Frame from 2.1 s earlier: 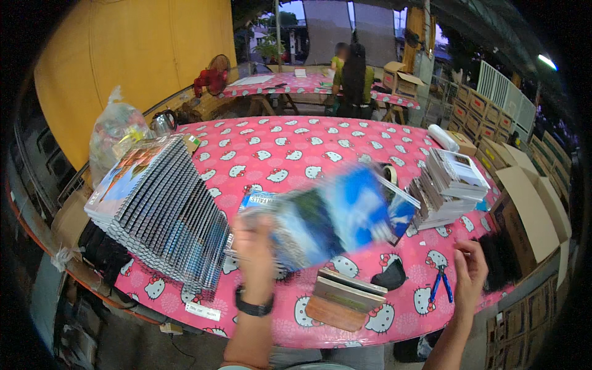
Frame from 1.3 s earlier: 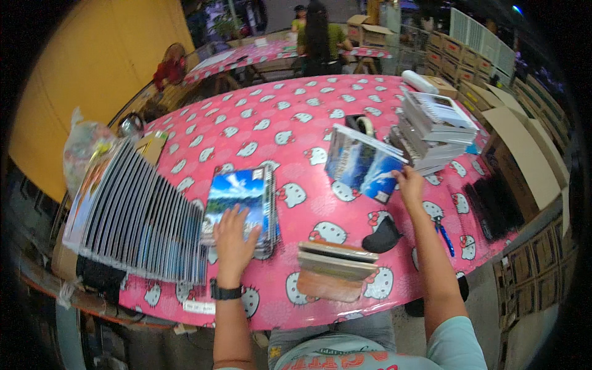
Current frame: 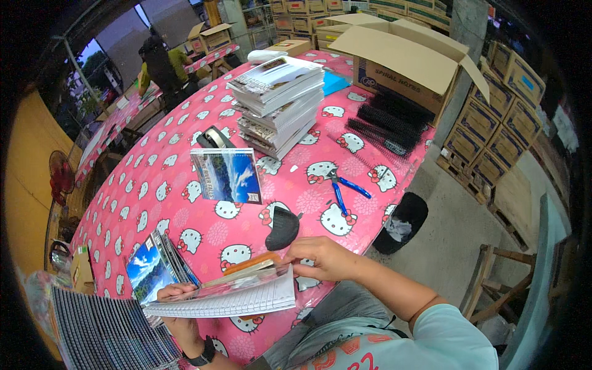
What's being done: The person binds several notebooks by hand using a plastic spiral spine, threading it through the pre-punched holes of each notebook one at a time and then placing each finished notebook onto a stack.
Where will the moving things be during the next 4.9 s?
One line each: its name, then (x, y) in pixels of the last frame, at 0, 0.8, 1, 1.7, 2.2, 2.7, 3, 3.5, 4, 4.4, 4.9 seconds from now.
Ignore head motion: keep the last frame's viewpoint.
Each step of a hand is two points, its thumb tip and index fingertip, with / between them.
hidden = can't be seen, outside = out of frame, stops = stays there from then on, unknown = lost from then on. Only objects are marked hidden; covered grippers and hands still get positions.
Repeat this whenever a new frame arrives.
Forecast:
blue waterfall-cover notebook: (227, 294) (232, 269) (240, 276) (251, 282) (231, 286) (227, 284) (225, 284) (235, 286) (239, 283) (235, 286) (234, 284)
black plastic spiral coil: hidden hidden hidden (369, 158) (356, 231) (319, 271) (316, 273) hidden hidden hidden hidden
black plastic spiral coil: hidden hidden hidden hidden hidden hidden hidden hidden hidden (378, 143) (366, 147)
left hand: (188, 298)/(178, 290) (193, 288)/(182, 276) (194, 285)/(182, 271) (182, 275)/(185, 258) (304, 284)/(284, 269) (281, 292)/(280, 280) (281, 290)/(279, 282) (283, 290)/(276, 284) (275, 290)/(266, 282) (273, 287)/(268, 279) (284, 282)/(276, 272)
right hand: (294, 268)/(287, 260) (295, 266)/(292, 255) (284, 282)/(271, 256) (370, 153)/(366, 143) (349, 221)/(340, 219) (323, 277)/(307, 266) (315, 280)/(299, 272) (343, 278)/(335, 278) (351, 284)/(344, 285) (367, 149)/(373, 138) (359, 156)/(362, 150)

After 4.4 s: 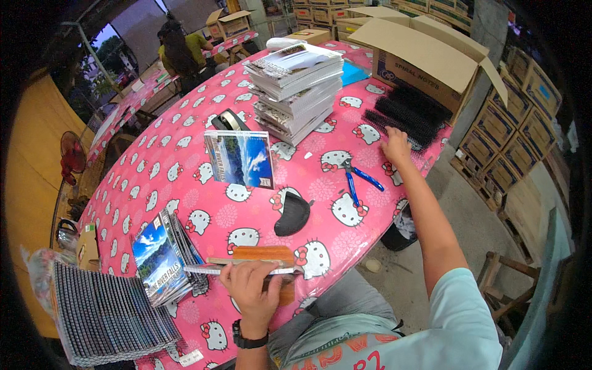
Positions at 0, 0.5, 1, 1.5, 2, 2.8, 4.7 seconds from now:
blue waterfall-cover notebook: (240, 270) (239, 268) (232, 261) (233, 263) (237, 260) (237, 258) (245, 259)
black rubbing pad: (292, 214) (292, 214) (292, 214) (292, 214) (292, 214) (292, 214) (310, 261)
black plastic spiral coil: (393, 137) (381, 140) (367, 125) (317, 236) (324, 251) (323, 250) (303, 266)
left hand: (278, 273)/(274, 264) (290, 268)/(283, 258) (295, 261)/(294, 252) (286, 262)/(284, 253) (290, 268)/(285, 257) (286, 261)/(282, 257) (279, 270)/(252, 234)
right hand: (382, 142)/(388, 132) (374, 149)/(377, 143) (364, 126)/(360, 113) (315, 245)/(300, 234) (313, 263)/(303, 253) (314, 262)/(302, 248) (340, 265)/(303, 257)

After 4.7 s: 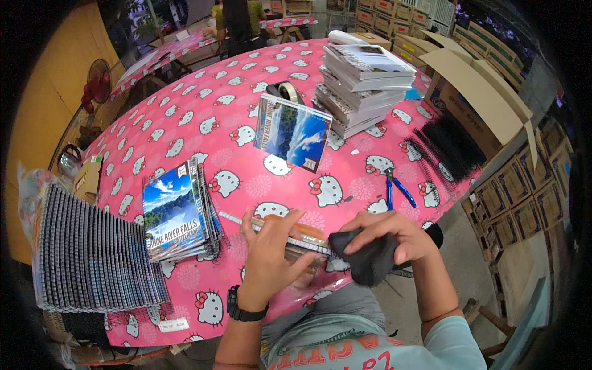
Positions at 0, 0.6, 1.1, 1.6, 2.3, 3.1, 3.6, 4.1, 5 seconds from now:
blue waterfall-cover notebook: (282, 237) (281, 237) (283, 238) (285, 237) (283, 241) (295, 250) (275, 264) (155, 216) (168, 212)
black rubbing pad: (366, 254) (328, 206) (311, 204) (285, 205) (301, 213) stops
black plastic spiral coil: (356, 258) (321, 244) (320, 236) (314, 234) (301, 229) (311, 237) (299, 242) hidden hidden
left hand: (312, 257)/(302, 212) (267, 226)/(226, 196) (247, 219)/(236, 200) (249, 221)/(239, 203) (285, 234)/(277, 221) (299, 242)/(292, 230) (305, 244)/(299, 233) (103, 156)/(112, 159) (210, 202)/(202, 174)
right hand: (398, 263)/(354, 248) (332, 226)/(326, 206) (315, 215)/(303, 206) (285, 211)/(272, 204) (309, 251)/(298, 216) (312, 252)/(313, 228) (309, 250)/(315, 233) (347, 203)/(346, 181) (330, 144)/(337, 146)

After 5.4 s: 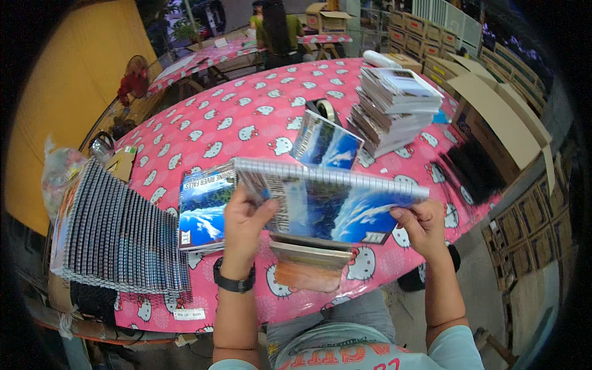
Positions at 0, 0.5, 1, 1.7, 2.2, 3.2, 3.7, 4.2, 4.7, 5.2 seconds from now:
blue waterfall-cover notebook: (328, 203) (314, 248) (297, 245) (325, 243) (311, 238) (304, 236) (301, 234) (314, 244) (311, 242) (299, 234)
black rubbing pad: (330, 222) (330, 222) (330, 222) (330, 222) (330, 222) (330, 226) (351, 225) (366, 255) (351, 253) (332, 238)
black plastic spiral coil: hidden hidden (455, 193) (410, 234) (392, 258) (376, 273) (380, 275) (394, 290) (380, 279) (339, 249)
left hand: (278, 203)/(262, 175) (266, 237)/(256, 226) (251, 218)/(241, 198) (338, 252)/(318, 218) (358, 255)/(356, 235) (355, 269)/(352, 254) (353, 262)/(353, 254) (330, 257)/(322, 226) (329, 260)/(315, 220) (306, 237)/(241, 195)
right hand: (387, 215)/(389, 208) (369, 264)/(363, 251) (436, 187)/(438, 182) (411, 230)/(402, 220) (380, 262)/(375, 252) (344, 222)/(346, 204) (347, 245)/(352, 217) (371, 248)/(358, 240) (366, 249)/(348, 240) (349, 241)/(331, 230)

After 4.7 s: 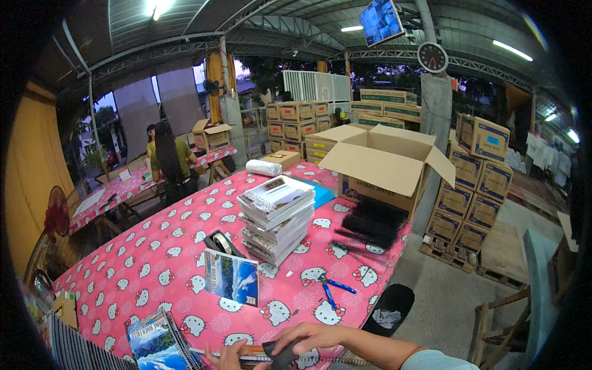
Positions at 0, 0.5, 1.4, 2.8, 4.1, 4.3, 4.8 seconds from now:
blue waterfall-cover notebook: (245, 356) (235, 354) (241, 355) (256, 351) (138, 334) (154, 348) (152, 347)
blue waterfall-cover notebook: (232, 277) (232, 277) (232, 277) (232, 277) (232, 277) (235, 273) (228, 296)
black rubbing pad: (282, 351) (258, 348) (248, 334) hidden (265, 335) stops
black plastic spiral coil: (319, 358) (269, 354) (243, 349) (255, 339) hidden hidden hidden
left hand: (270, 363)/(242, 339) (243, 353)/(177, 337) (207, 348)/(189, 333) (254, 345)/(243, 335) outside/(109, 367) outside (180, 361)/(159, 347)
right hand: (291, 344)/(277, 343) (271, 345)/(256, 342) (254, 335)/(247, 334) (266, 346)/(259, 335) (282, 273)/(280, 265) (264, 276)/(268, 268) (270, 297)/(265, 296)

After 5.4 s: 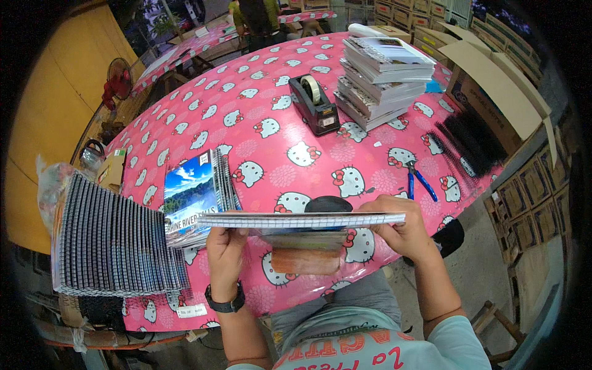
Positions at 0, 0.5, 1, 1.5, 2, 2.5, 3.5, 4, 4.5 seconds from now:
blue waterfall-cover notebook: (303, 222) (295, 228) (290, 226) (291, 228) (304, 226) (308, 228) (293, 224) stops
black plastic spiral coil: hidden hidden hidden (444, 170) (450, 165) (431, 173) (435, 173) stops
left hand: (245, 227)/(243, 217) (242, 228)/(237, 211) (242, 211)/(234, 194) (241, 210)/(245, 203) (295, 235)/(255, 204) (354, 228)/(349, 214) (371, 233)/(371, 223) stops
right hand: (371, 224)/(360, 210) (364, 233)/(354, 218) (337, 230)/(331, 218) (439, 163)/(443, 162) (449, 159)/(445, 153) (433, 181)/(436, 176) stops

